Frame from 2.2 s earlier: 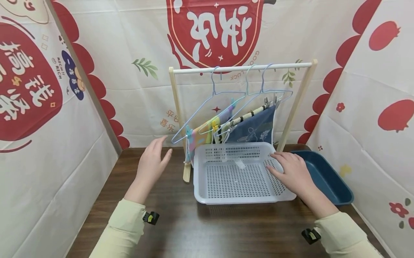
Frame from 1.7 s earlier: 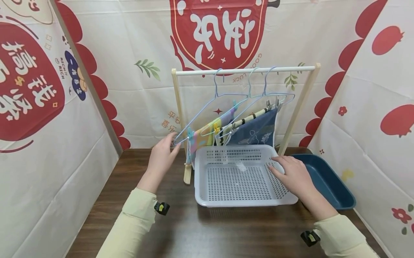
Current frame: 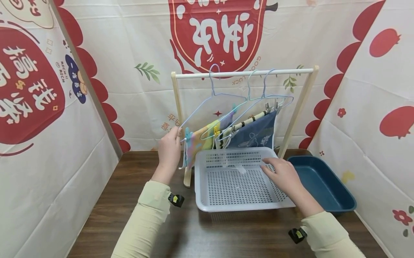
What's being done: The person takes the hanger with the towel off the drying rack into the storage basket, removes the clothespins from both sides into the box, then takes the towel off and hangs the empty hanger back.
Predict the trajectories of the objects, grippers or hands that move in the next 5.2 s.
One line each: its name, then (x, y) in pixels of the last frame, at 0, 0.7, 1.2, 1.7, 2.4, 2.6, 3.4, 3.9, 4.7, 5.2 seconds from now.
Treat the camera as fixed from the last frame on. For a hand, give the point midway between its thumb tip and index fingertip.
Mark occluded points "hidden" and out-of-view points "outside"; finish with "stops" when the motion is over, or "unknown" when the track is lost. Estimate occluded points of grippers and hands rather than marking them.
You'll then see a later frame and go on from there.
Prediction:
blue wire hanger: (213, 96) (200, 92) (194, 91) (187, 89) (169, 94) (167, 96) (172, 100) (182, 108) (204, 127) (212, 134)
rainbow striped towel: (206, 135) (202, 138) (199, 138) (196, 138) (190, 141) (189, 143) (187, 153) (192, 159) (205, 171) (208, 177)
teal clothespin: (234, 110) (229, 105) (226, 103) (224, 98) (217, 99) (216, 101) (225, 111) (238, 127) (254, 152) (260, 161)
teal clothespin: (188, 135) (180, 137) (177, 137) (171, 138) (157, 149) (155, 151) (148, 159) (151, 166) (161, 175) (168, 178)
left hand: (186, 133) (178, 134) (174, 135) (167, 138) (152, 148) (149, 151) (141, 156) (144, 162) (155, 169) (163, 172)
right hand: (268, 163) (268, 163) (268, 164) (267, 163) (267, 164) (267, 165) (269, 161) (267, 149) (261, 143) (264, 152)

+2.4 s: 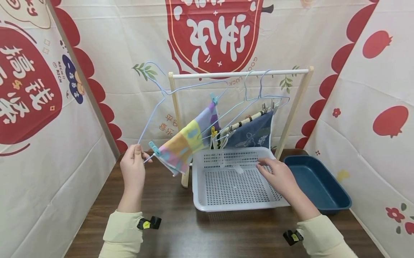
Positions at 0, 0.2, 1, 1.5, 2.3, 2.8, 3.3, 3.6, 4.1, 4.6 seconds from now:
blue wire hanger: (166, 95) (165, 96) (169, 100) (179, 108) (200, 126) (209, 134) (223, 133) (233, 129) (243, 127) (242, 133)
rainbow striped towel: (188, 141) (186, 143) (184, 152) (189, 159) (202, 170) (206, 176) (218, 183) (228, 180) (236, 177) (236, 182)
teal clothespin: (214, 99) (213, 101) (221, 111) (234, 127) (250, 151) (256, 160) (266, 157) (274, 152) (284, 149) (282, 154)
teal clothespin: (155, 149) (152, 151) (146, 158) (148, 165) (158, 174) (165, 178) (177, 175) (186, 168) (193, 160) (195, 167)
left hand: (149, 148) (147, 150) (138, 156) (141, 162) (153, 169) (160, 172) (173, 170) (183, 162) (191, 157) (191, 166)
right hand: (264, 163) (263, 164) (265, 161) (263, 148) (257, 142) (261, 152) (271, 150) (282, 145) (292, 142) (290, 147)

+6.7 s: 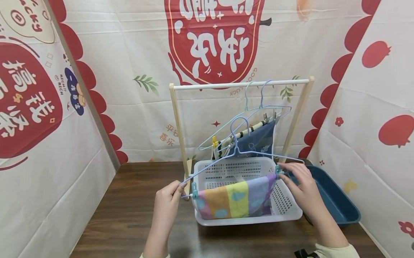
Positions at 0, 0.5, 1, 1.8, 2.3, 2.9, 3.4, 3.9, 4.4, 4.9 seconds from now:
blue wire hanger: (237, 152) (236, 154) (236, 153) (238, 151) (234, 151) (228, 145) (229, 139) stops
rainbow striped towel: (236, 199) (236, 200) (236, 200) (237, 198) (236, 199) (234, 195) (233, 191) (236, 192) stops
teal clothespin: (279, 171) (279, 174) (280, 175) (281, 174) (286, 174) (300, 181) (308, 187) (317, 191) (313, 196) (316, 201)
teal clothespin: (195, 191) (195, 192) (195, 192) (196, 190) (195, 192) (192, 189) (192, 182) (195, 182) (197, 187) (195, 187)
left hand: (192, 188) (191, 189) (192, 189) (193, 188) (191, 189) (188, 187) (189, 180) (193, 179) (194, 183) (192, 185)
right hand: (286, 170) (287, 173) (288, 175) (291, 175) (300, 175) (315, 179) (320, 185) (327, 188) (322, 191) (323, 193)

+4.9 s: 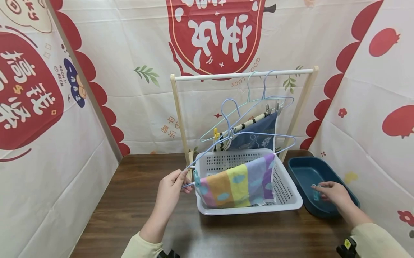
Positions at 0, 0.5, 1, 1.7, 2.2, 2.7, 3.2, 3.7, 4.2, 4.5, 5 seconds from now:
blue wire hanger: (232, 134) (232, 135) (233, 135) (236, 133) (240, 134) (244, 136) (247, 137) (254, 138) (261, 142) (262, 143) (262, 145)
rainbow striped towel: (237, 185) (238, 186) (238, 186) (239, 185) (240, 186) (241, 188) (240, 190) (239, 197) (263, 180) (265, 181) (266, 182)
teal clothespin: (197, 179) (196, 180) (196, 178) (197, 175) (199, 175) (203, 177) (205, 178) (210, 178) (214, 180) stops
left hand: (194, 177) (192, 177) (193, 176) (195, 171) (197, 171) (201, 175) (204, 175) (209, 175) (214, 177) stops
right hand: (323, 185) (322, 191) (324, 188) (314, 172) (289, 169) (262, 169) (243, 172) (228, 178) (222, 177) stops

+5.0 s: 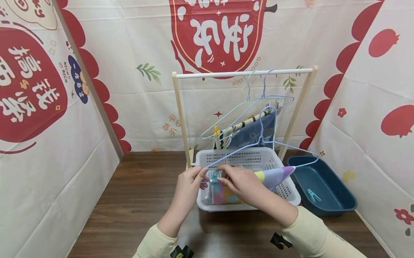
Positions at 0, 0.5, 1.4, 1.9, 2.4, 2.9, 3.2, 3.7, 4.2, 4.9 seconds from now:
blue wire hanger: (261, 143) (261, 143) (259, 144) (253, 141) (243, 132) (239, 130) (236, 128) (232, 129) (236, 133) (238, 136)
rainbow striped towel: (265, 178) (264, 178) (264, 177) (238, 191) (238, 182) (242, 179) (240, 177) (238, 179) stops
teal clothespin: (214, 177) (217, 178) (221, 177) (230, 177) (246, 177) (269, 176) (280, 178) (294, 179) (305, 180) (314, 188)
left hand: (214, 174) (214, 174) (212, 175) (208, 174) (204, 174) (201, 174) (198, 172) (193, 174) stops
right hand: (223, 175) (226, 176) (233, 176) (243, 176) (258, 177) (283, 176) (294, 177) (307, 177) (317, 178) (328, 184)

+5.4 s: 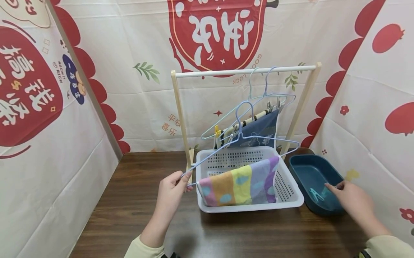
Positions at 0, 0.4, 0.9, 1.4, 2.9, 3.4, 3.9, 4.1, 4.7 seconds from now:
blue wire hanger: (241, 138) (241, 138) (240, 136) (239, 133) (242, 132) (233, 129) (220, 121) (216, 122) (202, 122)
rainbow striped towel: (241, 185) (241, 185) (241, 185) (239, 183) (242, 183) (241, 183) (241, 179) (242, 178) (247, 173)
left hand: (196, 180) (195, 180) (195, 179) (194, 178) (194, 177) (192, 177) (186, 175) (182, 175) (173, 178)
right hand: (339, 188) (343, 189) (342, 186) (323, 180) (284, 171) (278, 179) (275, 184) (277, 182) (288, 176)

